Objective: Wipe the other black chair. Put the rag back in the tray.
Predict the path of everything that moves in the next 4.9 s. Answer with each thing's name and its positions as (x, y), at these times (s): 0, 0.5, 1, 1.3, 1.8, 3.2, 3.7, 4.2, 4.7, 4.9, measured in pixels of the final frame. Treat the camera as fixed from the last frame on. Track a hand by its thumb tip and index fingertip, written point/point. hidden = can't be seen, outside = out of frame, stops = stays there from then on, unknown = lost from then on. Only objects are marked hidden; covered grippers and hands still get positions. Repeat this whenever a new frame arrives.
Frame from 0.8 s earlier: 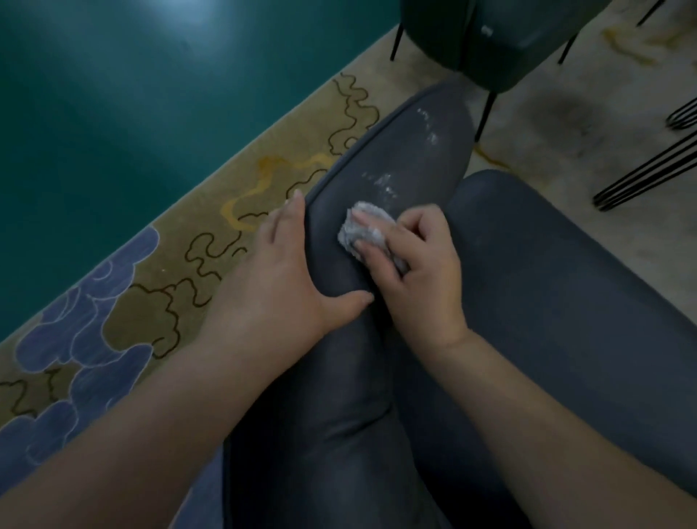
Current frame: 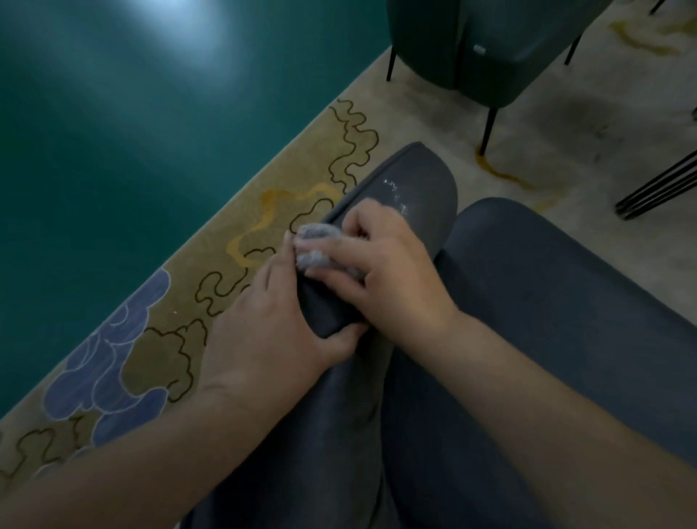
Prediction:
crumpled gray rag: (320, 248) (379, 167) (408, 161) (408, 219) (443, 342) hidden (148, 218) outside outside outside
left hand: (364, 330)/(297, 232) (369, 327)/(294, 225) (368, 327)/(297, 231) (365, 321)/(293, 225) (366, 321)/(296, 231) outside outside outside outside outside
right hand: (307, 265)/(303, 245) (371, 170)/(375, 169) (405, 157)/(404, 166) (397, 226)/(405, 214) (430, 342)/(430, 310) unknown

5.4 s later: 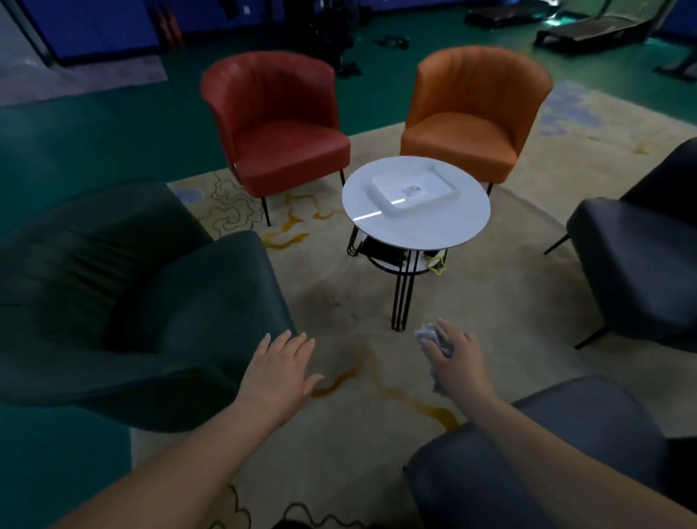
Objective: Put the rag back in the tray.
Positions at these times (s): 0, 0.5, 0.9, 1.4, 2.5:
crumpled gray rag: (433, 345) (416, 255) (452, 213) (462, 165) (414, 181)
left hand: (324, 370)/(314, 331) (324, 256)/(322, 236) (375, 216)/(372, 201) (402, 185)/(393, 177) (406, 204)/(392, 193)
right hand: (425, 338)/(438, 318) (409, 248)/(416, 244) (446, 206)/(447, 211) (456, 162)/(458, 164) (410, 178)/(411, 176)

